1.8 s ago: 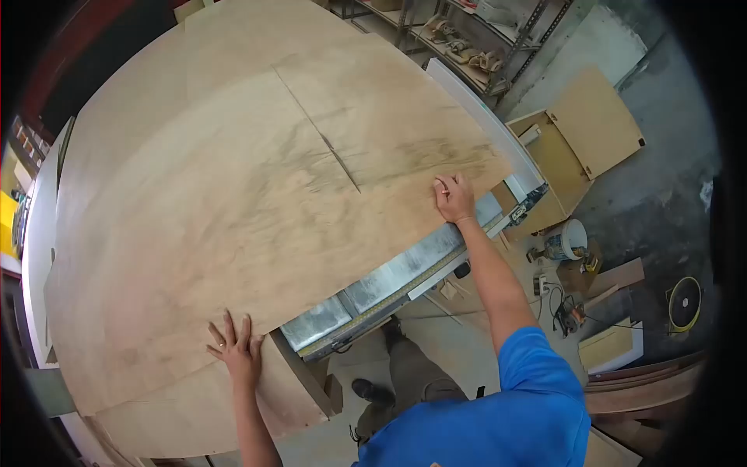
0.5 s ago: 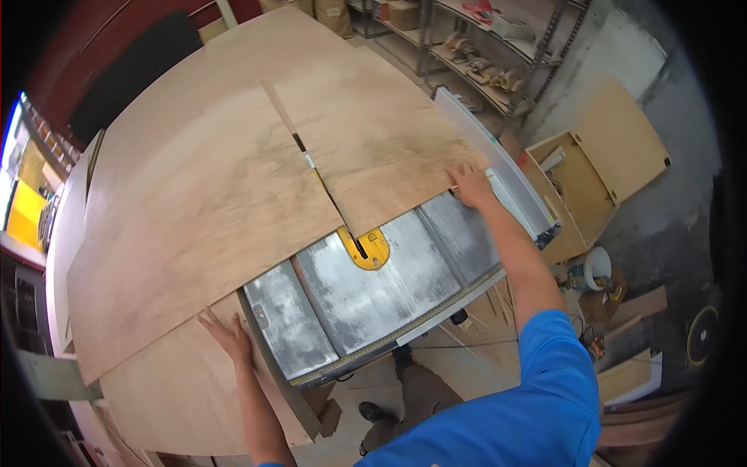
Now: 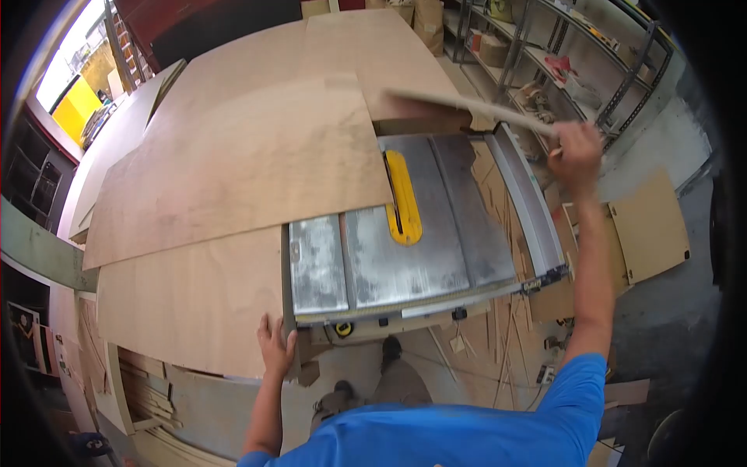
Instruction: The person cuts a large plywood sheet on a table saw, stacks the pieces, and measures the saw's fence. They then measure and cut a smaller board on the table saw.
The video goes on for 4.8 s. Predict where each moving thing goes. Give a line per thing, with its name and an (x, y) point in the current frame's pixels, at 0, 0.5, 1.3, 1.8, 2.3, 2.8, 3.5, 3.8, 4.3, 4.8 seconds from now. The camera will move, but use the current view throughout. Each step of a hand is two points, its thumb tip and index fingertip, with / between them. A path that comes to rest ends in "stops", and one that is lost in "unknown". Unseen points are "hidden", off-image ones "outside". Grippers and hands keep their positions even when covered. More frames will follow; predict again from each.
reddish plywood offcut: (467, 111) (456, 462) outside outside hidden hidden hidden hidden hidden hidden

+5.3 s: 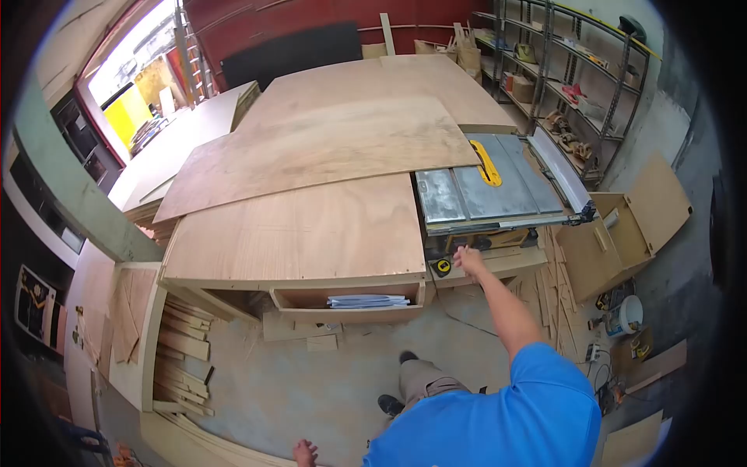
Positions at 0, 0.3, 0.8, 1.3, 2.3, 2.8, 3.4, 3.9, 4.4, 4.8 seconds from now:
large stained plywood sheet: (321, 149) (321, 149) (301, 152) (284, 152) (166, 210) (179, 201) (138, 194) (135, 184) (129, 189) (129, 189)
pale plywood board: hidden hidden hidden hidden (189, 266) (189, 266) (190, 270) (203, 263) (201, 268) (202, 270)
yellow pencil: hidden (448, 200) hidden hidden hidden hidden hidden (122, 231) hidden hidden
left hand: (302, 438)/(306, 439) (267, 400)/(268, 401) (277, 378)/(280, 383) (257, 361)/(259, 367) (204, 377)/(209, 377) (149, 327)/(153, 329) (139, 279)/(140, 280) (145, 268)/(144, 271) stops
right hand: (459, 246)/(455, 258) (451, 176)/(445, 183) (453, 161)/(453, 169) (451, 166)/(448, 174) (181, 284)/(187, 292) (224, 256)/(234, 263) (146, 237)/(145, 241) (122, 219)/(122, 221) (151, 226)/(152, 232) (166, 226)/(169, 232)

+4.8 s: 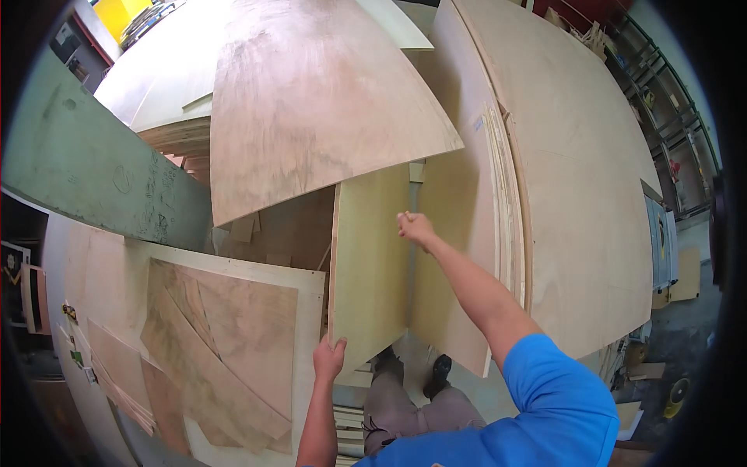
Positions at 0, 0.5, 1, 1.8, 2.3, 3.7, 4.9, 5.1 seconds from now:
large stained plywood sheet: (309, 99) (309, 99) (316, 90) (271, 55) stops
pale plywood board: (371, 263) (379, 262) (380, 255) (442, 232) (459, 252) (594, 322) (574, 369) (589, 361)
left hand: (344, 339)/(337, 338) (339, 320)/(347, 330) (244, 184)/(257, 178) (414, 336)/(413, 339) (429, 339)/(446, 337) (449, 384)/(460, 396) (541, 450)/(532, 449) (561, 437)/(554, 438)
right hand: (396, 217)/(399, 232) (347, 307)/(368, 282) (357, 305)/(373, 283) (472, 271)/(478, 280) (508, 237)/(511, 255) unknown

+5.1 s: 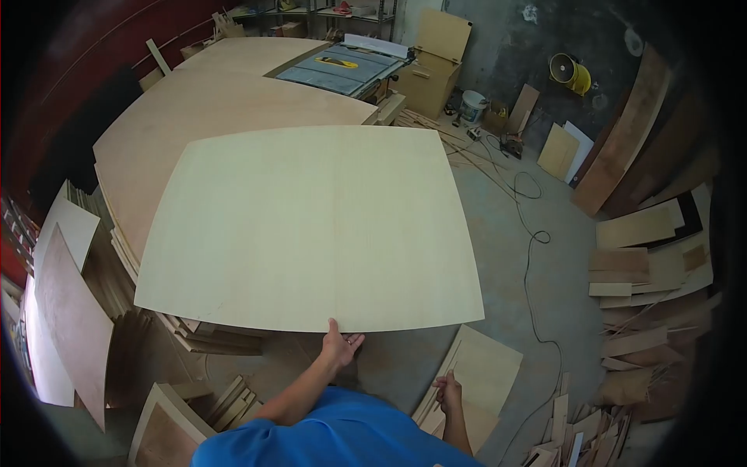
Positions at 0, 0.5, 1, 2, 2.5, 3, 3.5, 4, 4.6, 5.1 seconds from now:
pale plywood board: (315, 228) (313, 166) (313, 151) (277, 106) stops
yellow tape measure: hidden hidden hidden hidden (385, 109) (394, 67) (374, 63) (351, 72) stops
yellow pencil: hidden hidden hidden hidden hidden hidden (398, 46) (409, 78) hidden hidden
left hand: (330, 317)/(347, 319) (335, 227)/(351, 234) (365, 175)/(379, 180) (368, 127)/(358, 130) (378, 106)/(382, 110) (398, 58)/(385, 64) (369, 73)/(369, 76) (349, 67)/(348, 73) stops
right hand: (453, 370)/(440, 379) (457, 210)/(461, 212) (430, 130)/(432, 133) (491, 138)/(492, 142) (412, 81)/(415, 84) (394, 67)/(394, 70) (395, 40)/(394, 42) (403, 72)/(402, 75) (397, 79)/(394, 82) (396, 76)/(394, 80)

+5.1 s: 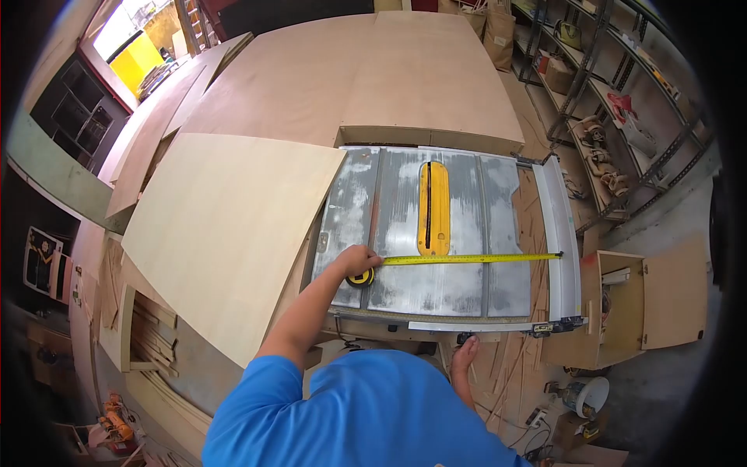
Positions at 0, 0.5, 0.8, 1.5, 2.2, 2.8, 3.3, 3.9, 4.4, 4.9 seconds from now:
yellow tape measure: (360, 276) (367, 291) (367, 298) (367, 297) (365, 296) (341, 295) (322, 285) (335, 256) (337, 249) (344, 247)
aluminium saw fence: (561, 239) (562, 243) (563, 241) (579, 245) stops
yellow pencil: hidden hidden hidden hidden hidden (477, 299) (500, 289) (470, 362) hidden hidden
left hand: (382, 261)/(374, 265) (388, 277)/(381, 280) (386, 282)/(380, 287) (387, 282)/(380, 287) (383, 278)/(379, 285) (365, 283)/(359, 288) (344, 271)/(337, 274) (355, 243)/(346, 246) (358, 236)/(349, 238) (364, 234)/(356, 237)
right hand: (474, 337)/(469, 335) (476, 330)/(462, 333) (476, 332)/(461, 337) (471, 332)/(465, 334) (476, 330)/(474, 340) (497, 271)/(492, 275) (514, 260)/(510, 263) (473, 346)/(475, 343) (453, 336)/(466, 339) (453, 336)/(469, 338)

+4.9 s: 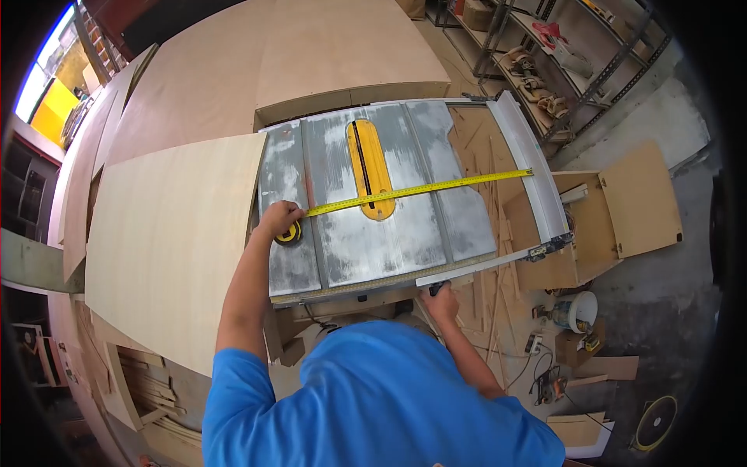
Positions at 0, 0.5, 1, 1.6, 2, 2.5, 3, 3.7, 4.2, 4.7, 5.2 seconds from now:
right hand: (426, 290)/(442, 287) (426, 291)/(436, 292) (427, 291)/(436, 290) (425, 292)/(435, 293) (424, 293)/(434, 293) (427, 293)/(430, 296) (426, 291)/(433, 289) (425, 290)/(433, 287) (426, 289)/(436, 285) (425, 288)/(431, 288) (426, 291)/(430, 292)

